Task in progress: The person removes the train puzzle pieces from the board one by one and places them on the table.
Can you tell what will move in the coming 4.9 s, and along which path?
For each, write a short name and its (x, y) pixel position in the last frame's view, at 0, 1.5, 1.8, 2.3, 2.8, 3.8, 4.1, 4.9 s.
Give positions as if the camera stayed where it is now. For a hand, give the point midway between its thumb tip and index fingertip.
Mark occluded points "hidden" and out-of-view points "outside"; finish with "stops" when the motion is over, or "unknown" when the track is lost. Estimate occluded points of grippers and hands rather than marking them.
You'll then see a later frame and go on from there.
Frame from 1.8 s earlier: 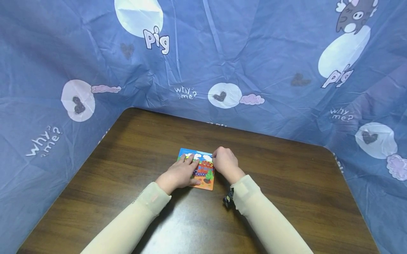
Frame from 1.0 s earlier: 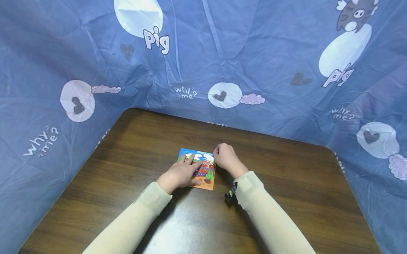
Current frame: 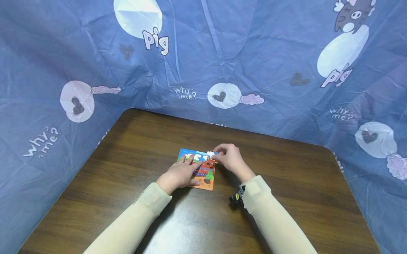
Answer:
puzzle corner piece with cloud and red train roof: (211, 157) (262, 169) (266, 172) stops
right hand: (210, 153) (258, 164) (261, 168) (263, 167) (263, 168) (261, 165) (257, 160) (229, 158)

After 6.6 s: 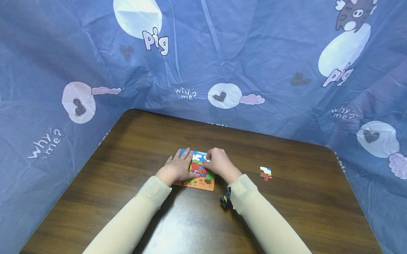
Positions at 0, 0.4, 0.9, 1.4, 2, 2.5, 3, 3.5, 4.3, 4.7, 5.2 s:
puzzle edge piece with cloud and green tabs: (198, 158) (198, 158) (198, 158) (198, 157) (198, 156) (204, 155) (216, 156) (228, 158) (246, 161) (248, 164) (249, 167)
right hand: (202, 161) (201, 161) (201, 160) (200, 159) (201, 155) (208, 153) (219, 154) (231, 156) (247, 159) (249, 162) (251, 167)

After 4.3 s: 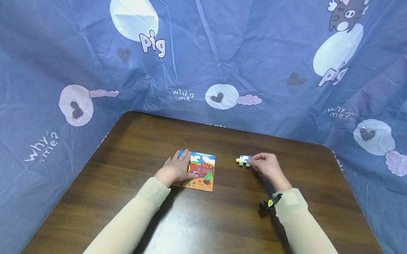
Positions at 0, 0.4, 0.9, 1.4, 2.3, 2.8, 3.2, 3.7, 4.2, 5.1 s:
puzzle edge piece with cloud and green tabs: (244, 161) (246, 165) (247, 167) stops
right hand: (245, 159) (247, 163) (249, 167) (248, 167) (248, 168) (245, 162) (234, 157) (218, 156) (205, 157) (188, 160)

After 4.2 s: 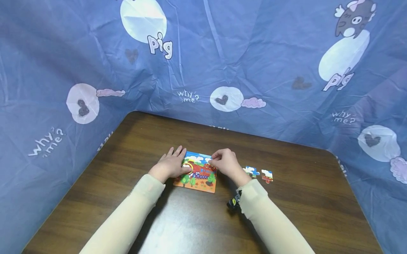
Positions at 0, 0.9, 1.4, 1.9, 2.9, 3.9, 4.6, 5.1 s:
puzzle corner piece with sky and greenery: (189, 159) (189, 159) (189, 159) (189, 159) (193, 158) (217, 158) (230, 164) (229, 165)
right hand: (208, 159) (191, 161) (190, 163) (190, 160) (194, 154) (216, 155) (228, 160) (227, 161)

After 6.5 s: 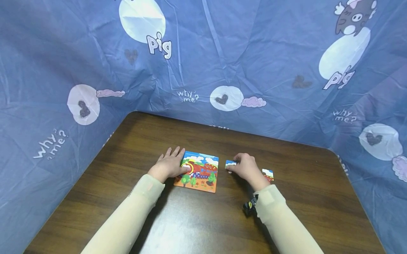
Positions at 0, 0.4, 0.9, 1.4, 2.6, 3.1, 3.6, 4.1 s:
right hand: (227, 161) (221, 161) (213, 166) (210, 168) (208, 172) (209, 171) (210, 167) (213, 163)

